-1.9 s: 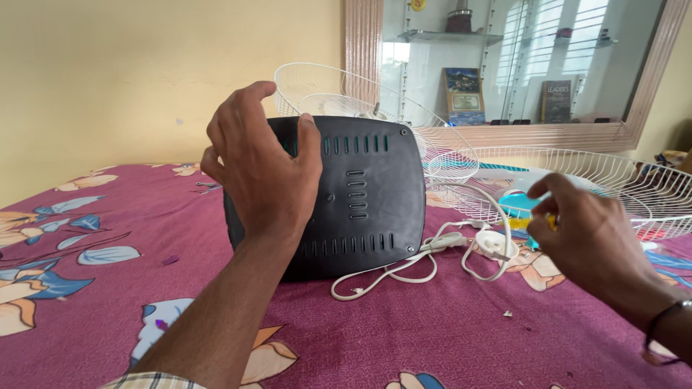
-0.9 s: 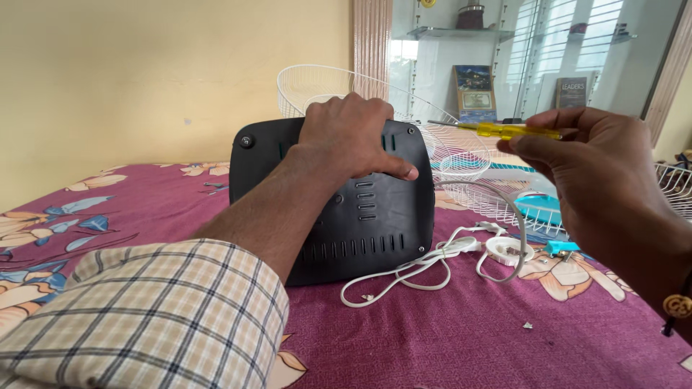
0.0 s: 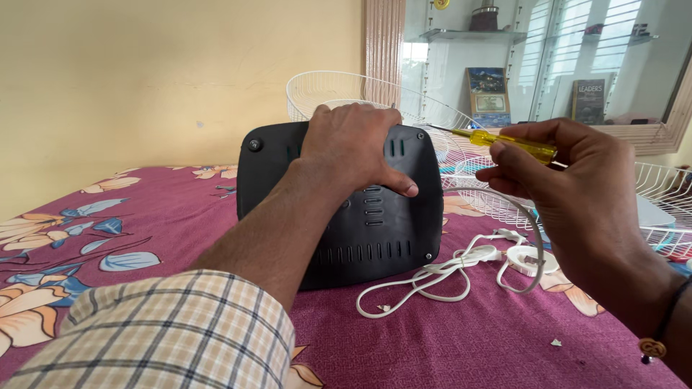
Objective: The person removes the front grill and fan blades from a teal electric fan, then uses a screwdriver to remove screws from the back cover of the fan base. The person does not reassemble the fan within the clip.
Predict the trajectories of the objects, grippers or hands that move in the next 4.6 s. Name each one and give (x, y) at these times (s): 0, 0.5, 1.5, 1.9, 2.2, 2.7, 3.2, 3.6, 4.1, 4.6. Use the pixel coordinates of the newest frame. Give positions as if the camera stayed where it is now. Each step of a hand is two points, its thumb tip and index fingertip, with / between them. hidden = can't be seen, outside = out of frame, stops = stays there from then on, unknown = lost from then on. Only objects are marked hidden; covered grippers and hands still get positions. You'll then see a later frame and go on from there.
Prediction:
yellow-handled screwdriver: (497, 142) (502, 137) (490, 139) (483, 127) (474, 126) (465, 133) (469, 134) (471, 145) (453, 137) (446, 140)
left hand: (415, 203)/(389, 129) (425, 197)/(387, 124) (427, 197)/(393, 124) (428, 184)/(388, 132) (428, 170)/(392, 133) (426, 172)/(392, 134) (413, 167)/(379, 125) (418, 170)/(377, 130) stops
right hand: (502, 151)/(501, 141) (515, 139)/(504, 133) (505, 132)/(488, 140) (481, 119)/(485, 125) (463, 117)/(468, 131) (470, 137)/(471, 139) (479, 126)/(476, 134) (475, 132)/(460, 157) (450, 138)/(458, 145) (479, 156)/(467, 144)

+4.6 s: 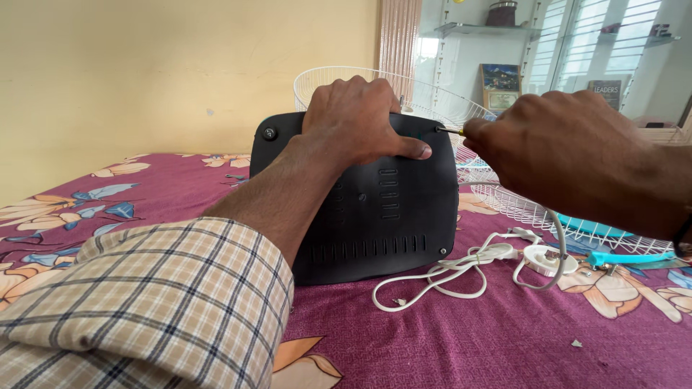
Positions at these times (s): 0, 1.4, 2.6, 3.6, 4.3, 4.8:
yellow-handled screwdriver: (461, 132) (489, 152) (479, 141) (463, 133) (470, 133) (479, 148)
right hand: (495, 149)/(483, 137) (510, 145)/(479, 165) (488, 129)/(470, 152) (503, 154)/(493, 133) (483, 128)/(489, 137) (491, 136)/(448, 152)

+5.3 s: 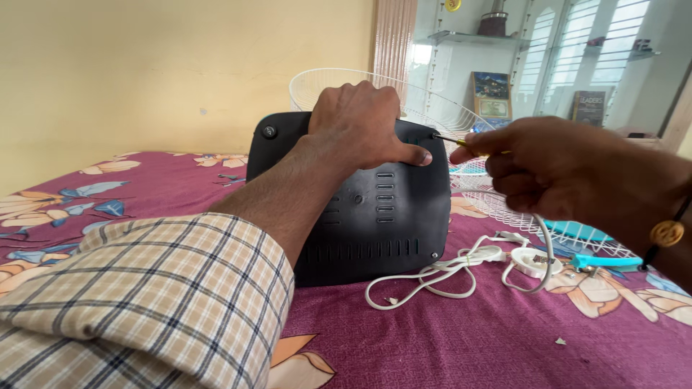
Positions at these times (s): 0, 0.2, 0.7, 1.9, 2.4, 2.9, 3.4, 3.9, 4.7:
yellow-handled screwdriver: (462, 143) (468, 147) (462, 146) (452, 138) (483, 143) (472, 153) (467, 150) (465, 150) (456, 136)
right hand: (475, 142)/(462, 164) (484, 141)/(462, 166) (492, 143)/(463, 142) (471, 154)/(483, 154) (476, 155)/(474, 146) (502, 154)/(463, 159) (490, 147)/(454, 154) (487, 142)/(455, 156) (459, 126)/(462, 148)

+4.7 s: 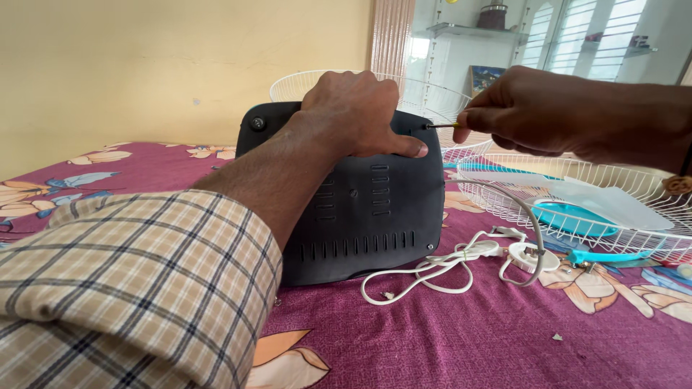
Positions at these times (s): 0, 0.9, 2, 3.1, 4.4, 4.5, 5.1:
yellow-handled screwdriver: (454, 125) (484, 111) (477, 150) (459, 137) (450, 129) (447, 129) (471, 111)
right hand: (457, 116)/(460, 138) (484, 116)/(472, 105) (488, 134)/(469, 148) (482, 138)/(472, 135) (471, 152)/(478, 142) (487, 156)/(483, 136) (492, 114)/(478, 135)

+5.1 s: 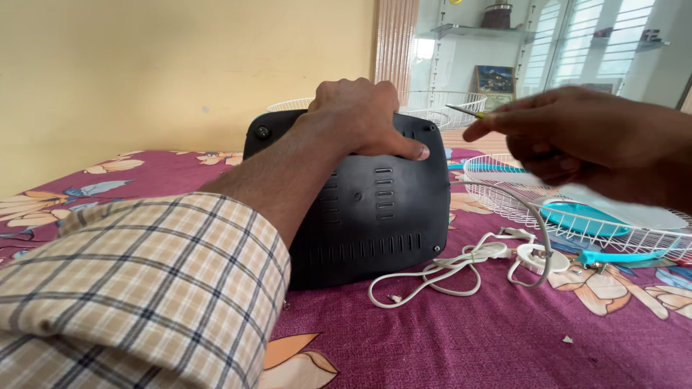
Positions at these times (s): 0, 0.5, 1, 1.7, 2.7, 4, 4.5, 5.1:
yellow-handled screwdriver: (476, 115) (468, 145) (463, 143) (456, 133) (488, 141) (465, 138) (456, 132) (459, 127)
right hand: (497, 118)/(483, 138) (488, 140)/(450, 152) (475, 136)/(439, 149) (469, 123)/(469, 153) (498, 131)/(471, 152) (473, 125)/(442, 145) (466, 125)/(464, 156) (497, 147)/(487, 126)

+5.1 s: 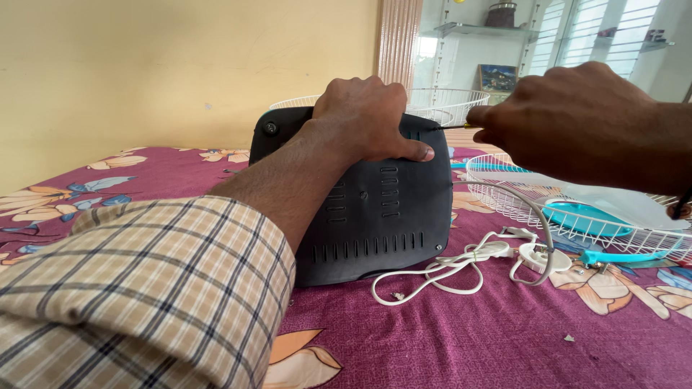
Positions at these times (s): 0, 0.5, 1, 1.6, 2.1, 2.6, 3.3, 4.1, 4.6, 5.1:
yellow-handled screwdriver: (465, 126) (512, 162) (478, 148) (480, 140) (464, 131) (478, 127) (507, 165) (478, 144) (481, 139) (466, 130)
right hand: (503, 147)/(493, 125) (514, 142)/(502, 159) (496, 142)/(468, 156) (493, 123)/(467, 150) (479, 146)/(492, 150) (524, 137)/(474, 113) (519, 147)/(502, 164) (504, 144)/(462, 151) (492, 125)/(468, 156) (494, 150)/(490, 134)

